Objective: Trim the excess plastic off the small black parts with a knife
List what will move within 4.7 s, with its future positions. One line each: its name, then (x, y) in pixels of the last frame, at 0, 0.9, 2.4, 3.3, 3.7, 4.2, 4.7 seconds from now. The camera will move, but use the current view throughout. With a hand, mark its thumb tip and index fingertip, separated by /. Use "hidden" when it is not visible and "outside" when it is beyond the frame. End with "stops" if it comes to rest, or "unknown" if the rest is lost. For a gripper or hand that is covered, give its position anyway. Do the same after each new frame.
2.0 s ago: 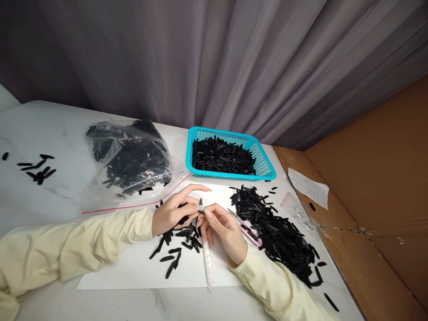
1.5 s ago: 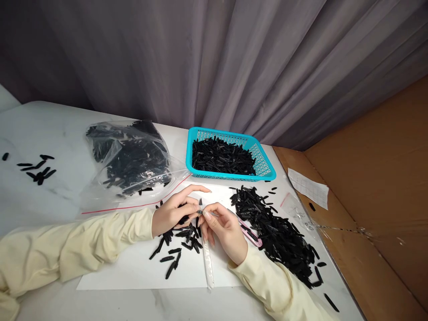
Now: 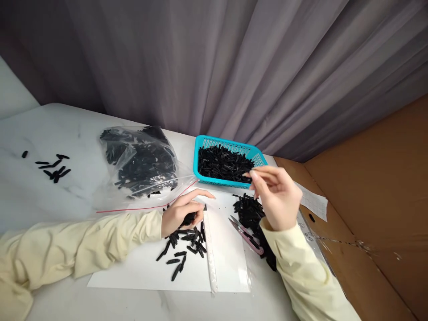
small black plastic part: hidden (202, 216) (217, 215) (217, 214) (216, 215) (216, 216) (240, 164)
left hand: (204, 205)/(214, 199) (209, 205)/(216, 204) (209, 216)/(218, 212) (209, 215)/(218, 210) (209, 216)/(218, 211) (209, 216)/(219, 211) (208, 202)/(213, 199)
right hand: (251, 172)/(253, 170) (207, 214)/(208, 219) (224, 212)/(222, 223) (224, 212)/(220, 221) (223, 214)/(221, 219) (223, 214)/(221, 217) (246, 169)/(246, 163)

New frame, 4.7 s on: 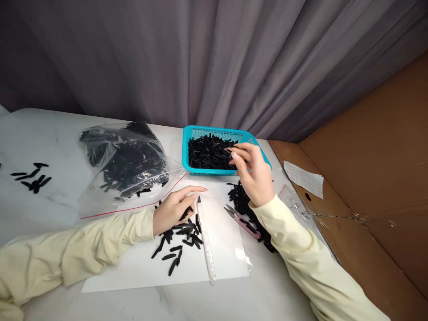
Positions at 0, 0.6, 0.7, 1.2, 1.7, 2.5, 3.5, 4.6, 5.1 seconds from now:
small black plastic part: hidden (191, 209) (194, 209) (199, 211) (202, 207) (208, 205) stops
left hand: (199, 195)/(206, 191) (198, 194)/(207, 192) (199, 195)/(207, 194) (201, 201)/(210, 197) (203, 201)/(207, 194) (202, 208)/(212, 201) (202, 206)/(210, 198) stops
right hand: (235, 155)/(234, 149) (196, 211)/(197, 223) (198, 210)/(203, 228) (202, 207)/(199, 224) (204, 213)/(202, 202) (214, 205)/(214, 206) (214, 204)/(209, 211) (214, 203)/(207, 214) (210, 208)/(202, 209)

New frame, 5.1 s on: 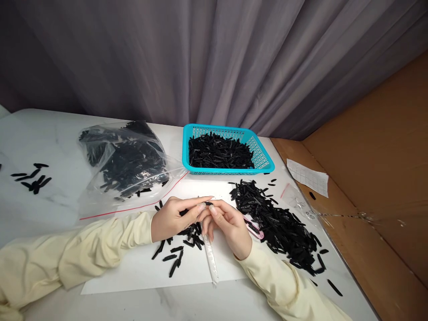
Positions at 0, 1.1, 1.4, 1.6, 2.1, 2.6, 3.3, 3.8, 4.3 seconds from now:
white-handled craft knife: (208, 244) (208, 244) (208, 244) (208, 244) (208, 244) (208, 244) (228, 237) (264, 204) (272, 199)
small black plastic part: (209, 204) (210, 207) (214, 204) (218, 203) (206, 211) (208, 214) (204, 204) (205, 212) (206, 216)
handful of black plastic parts: (183, 212) (185, 213) (186, 212) (185, 210) (186, 210) (187, 217) (180, 216) (179, 222) (181, 226)
left hand: (201, 206)/(210, 196) (202, 208)/(212, 201) (206, 206)/(196, 228) (204, 205)/(205, 221) (205, 208)/(210, 196) (204, 216)/(211, 213) (204, 205)/(210, 204) (207, 213)/(211, 219) (209, 218)/(214, 220)
right hand: (212, 208)/(203, 209) (210, 210)/(205, 210) (213, 209)/(209, 205) (216, 206)/(214, 204) (206, 212)/(207, 205) (211, 220)/(221, 207) (228, 224)/(216, 216) (239, 208)/(237, 228) (237, 202)/(234, 200)

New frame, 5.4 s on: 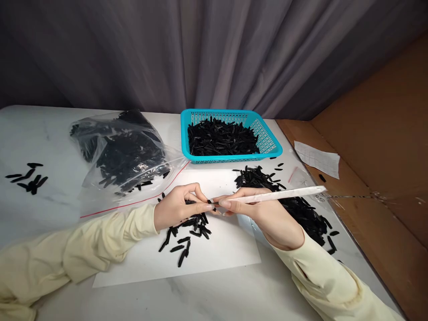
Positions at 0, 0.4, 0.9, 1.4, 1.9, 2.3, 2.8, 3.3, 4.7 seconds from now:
white-handled craft knife: (269, 196) (275, 205) (274, 205) (273, 203) (272, 202) (271, 202) (272, 204) (268, 232) (245, 242)
right hand: (223, 202)/(225, 206) (220, 204)/(223, 208) (218, 204)/(221, 208) (219, 203)/(220, 207) (218, 202)/(220, 206) (219, 202)/(220, 206) (217, 203)/(219, 207) (215, 202)/(219, 217) (235, 209)/(219, 201)

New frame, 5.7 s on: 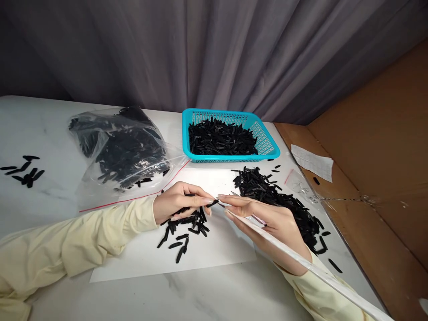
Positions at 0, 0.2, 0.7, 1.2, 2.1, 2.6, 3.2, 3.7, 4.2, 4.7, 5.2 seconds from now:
white-handled craft knife: (301, 259) (300, 260) (277, 261) (276, 261) (260, 263) (300, 228) (263, 260) (227, 259) stops
small black plastic part: (213, 203) (213, 203) (216, 202) (216, 203) (213, 204) (214, 203) (213, 198) (255, 177) hidden hidden hidden
small black plastic part: hidden hidden hidden hidden hidden hidden hidden hidden (203, 206) (211, 204) (218, 203)
handful of black plastic parts: (183, 210) (183, 210) (183, 211) (184, 211) (184, 210) (182, 210) (185, 207) (191, 206) (198, 206) (198, 206) (191, 204)
left hand: (211, 201)/(215, 206) (210, 201)/(214, 206) (212, 203)/(216, 205) (210, 203)/(213, 208) (209, 203)/(213, 209) (211, 203)/(214, 205) (211, 197)/(212, 202) (262, 178)/(255, 191) (210, 208)/(221, 177) (210, 212)/(222, 184) (213, 204)/(222, 201)
right hand: (233, 213)/(228, 218) (232, 213)/(226, 216) (234, 216)/(225, 221) (230, 218)/(224, 220) (231, 218)/(219, 221) (234, 204)/(241, 215) (234, 218)/(222, 214) (232, 226)/(219, 215) (212, 211)/(209, 206) (217, 205)/(219, 213) (222, 200)/(223, 208)

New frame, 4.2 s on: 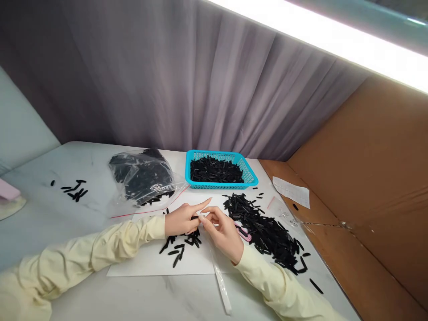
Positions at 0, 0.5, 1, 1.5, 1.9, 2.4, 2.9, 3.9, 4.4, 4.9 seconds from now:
small black plastic part: (197, 217) (203, 215) (208, 216) (209, 216) (208, 215) (208, 215) (207, 215) (207, 215) (222, 175) hidden
handful of black plastic parts: (193, 218) (194, 221) (189, 216) (190, 222) (191, 223) (191, 222) (191, 222) (190, 221) (189, 217) (186, 212)
left hand: (202, 220)/(212, 198) (203, 225)/(213, 204) (204, 216)/(212, 216) (201, 220)/(214, 211) (202, 221)/(214, 207) (201, 219)/(214, 206) (201, 220)/(215, 207) (200, 218)/(214, 205) (199, 200)/(205, 193) (195, 192)/(203, 205)
right hand: (202, 217)/(201, 215) (207, 215)/(208, 224) (210, 211)/(211, 219) (213, 210)/(213, 219) (213, 211)/(213, 219) (212, 212)/(210, 217) (212, 212)/(211, 214) (210, 217)/(214, 211) (225, 175)/(230, 172) (188, 215)/(187, 213)

